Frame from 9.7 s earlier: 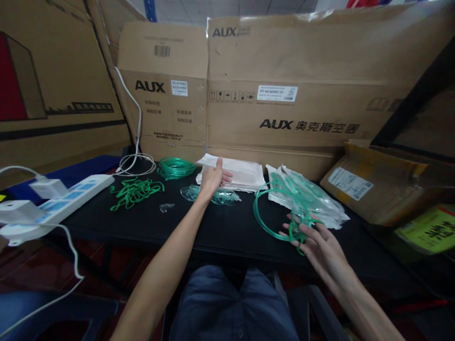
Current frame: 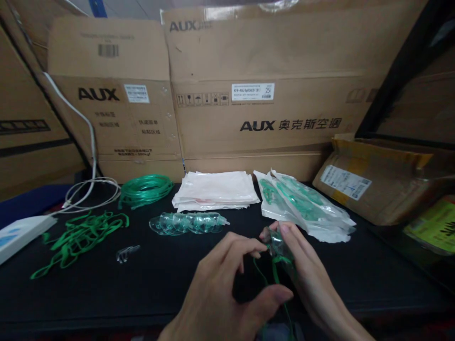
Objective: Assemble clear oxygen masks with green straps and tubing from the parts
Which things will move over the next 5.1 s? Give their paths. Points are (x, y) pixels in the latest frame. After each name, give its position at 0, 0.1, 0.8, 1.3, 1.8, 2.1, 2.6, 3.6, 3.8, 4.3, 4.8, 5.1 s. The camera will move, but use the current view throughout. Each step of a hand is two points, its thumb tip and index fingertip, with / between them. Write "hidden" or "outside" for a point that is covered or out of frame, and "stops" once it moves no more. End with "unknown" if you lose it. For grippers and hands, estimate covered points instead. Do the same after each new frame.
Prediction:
clear oxygen mask: (277, 246) (273, 251) (268, 253) (272, 252) (277, 240) (274, 243) (269, 250) (277, 246) (279, 245) (276, 249) (270, 250) (264, 249)
green elastic strap: (276, 275) (274, 288) (259, 286) (263, 277) (266, 284) (259, 281) (257, 287) (270, 291) (274, 304) (124, 218) (88, 232) (88, 232)
left hand: (282, 297)/(266, 262) (280, 281)/(270, 263) (254, 253)/(252, 271) (257, 278)/(260, 287) (255, 278)/(247, 297) (255, 255)/(250, 272) (255, 259)/(259, 263) (267, 303)/(260, 314) (270, 306)/(260, 320) (117, 197)/(118, 194) (89, 214)/(82, 212) (250, 268)/(249, 257)
right hand: (280, 227)/(269, 233) (274, 230)/(264, 236) (266, 263)/(259, 254) (268, 250)/(266, 239) (272, 239)/(269, 224) (269, 249)/(262, 228) (266, 258)/(255, 240) (271, 249)/(267, 230) (272, 249)/(268, 229) (269, 252)/(263, 234) (265, 255)/(256, 235) (270, 268)/(259, 228)

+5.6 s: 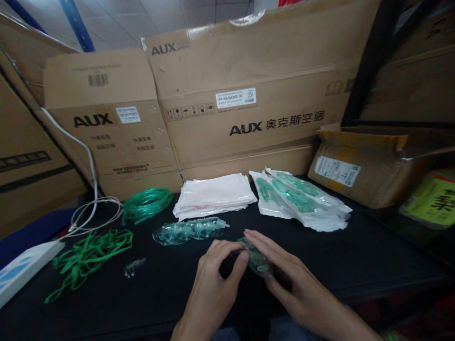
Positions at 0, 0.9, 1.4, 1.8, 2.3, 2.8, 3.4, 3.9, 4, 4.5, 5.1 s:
clear oxygen mask: (256, 257) (257, 256) (258, 260) (263, 263) (265, 267) (268, 262) (266, 264) (268, 271) (269, 272) (265, 266) (268, 265)
small metal nose clip: hidden (247, 255) (247, 260) (250, 261) (252, 265) (255, 257) (256, 259) (256, 260) (256, 260) (248, 259) (251, 263)
left hand: (246, 254)/(252, 253) (249, 260)/(258, 261) (247, 262)/(256, 261) (251, 264)/(257, 260) (252, 266)/(252, 266) (254, 266)/(259, 269) (255, 267)/(260, 285) (251, 266)/(250, 258) (253, 270)/(257, 254) (251, 267)/(252, 250) (254, 272)/(257, 254)
right hand: (266, 274)/(247, 239) (255, 264)/(248, 245) (255, 263)/(248, 252) (258, 267)/(251, 256) (257, 269)/(248, 266) (259, 261)/(248, 256) (260, 262)/(248, 253) (259, 260)/(247, 261) (258, 261)/(247, 261) (259, 278)/(250, 253) (258, 269)/(256, 262)

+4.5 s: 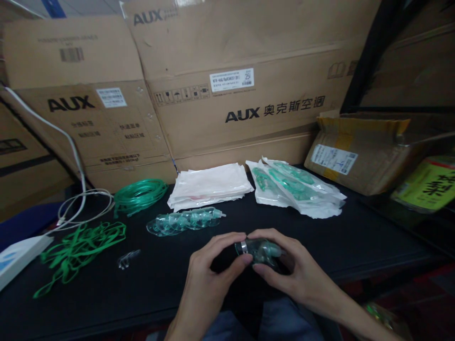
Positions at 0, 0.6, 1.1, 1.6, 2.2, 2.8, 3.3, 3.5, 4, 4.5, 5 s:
clear oxygen mask: (262, 253) (264, 253) (262, 257) (254, 261) (254, 253) (213, 214) (206, 217) (204, 218) (205, 218) (208, 218) (213, 218)
small metal nose clip: (244, 247) (247, 251) (242, 249) (139, 266) (130, 258) hidden hidden hidden hidden hidden hidden
white and clear pouch: (302, 184) (302, 184) (302, 184) (302, 184) (302, 184) (302, 184) (302, 184) (302, 184) (302, 184) (302, 184) (312, 178)
oxygen mask with green tubing and strap: (298, 178) (298, 178) (298, 178) (298, 178) (298, 178) (298, 178) (298, 178) (298, 178) (298, 178) (298, 178) (308, 175)
left hand: (247, 255)/(248, 239) (250, 260)/(253, 242) (242, 254)/(245, 238) (147, 271)/(142, 262) (138, 261)/(137, 240) (198, 214)/(202, 209) (199, 216)/(203, 211) (199, 215)/(203, 211) (198, 215)/(201, 208) (234, 202)/(235, 207) (278, 199)/(277, 212)
right hand: (255, 265)/(246, 242) (254, 257)/(252, 250) (253, 260)/(250, 258) (251, 260)/(247, 254) (250, 256)/(245, 243) (219, 213)/(212, 202) (216, 217)/(203, 206) (216, 222)/(203, 207) (218, 228)/(204, 201) (273, 180)/(273, 174) (286, 176)/(285, 177)

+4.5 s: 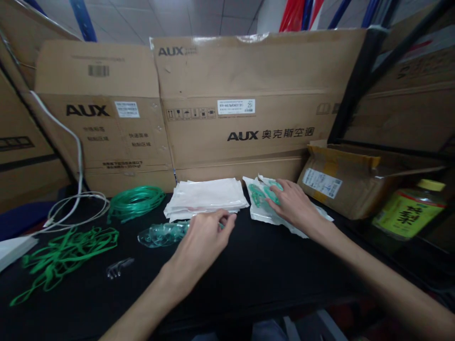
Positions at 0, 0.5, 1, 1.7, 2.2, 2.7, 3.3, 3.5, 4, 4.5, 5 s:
white and clear pouch: (291, 199) (304, 200) (284, 192) (252, 176) (235, 185) (206, 169) (222, 175) (223, 176) (229, 188) (212, 182) (217, 194)
oxygen mask with green tubing and strap: (284, 192) (300, 196) (282, 187) (247, 164) (222, 175) (195, 166) (224, 184) (226, 184) (238, 196) (289, 230) (299, 236)
left hand: (232, 216)/(231, 221) (272, 217)/(271, 229) unknown
right hand: (268, 197)/(268, 192) (280, 195)/(279, 196) (285, 177)/(282, 185) (258, 178)/(256, 171) (276, 167)/(268, 172) (239, 201)/(236, 203) (244, 191)/(243, 193) (248, 190)/(245, 190) (247, 192)/(246, 194) (295, 219)/(291, 219) (300, 229)/(295, 226)

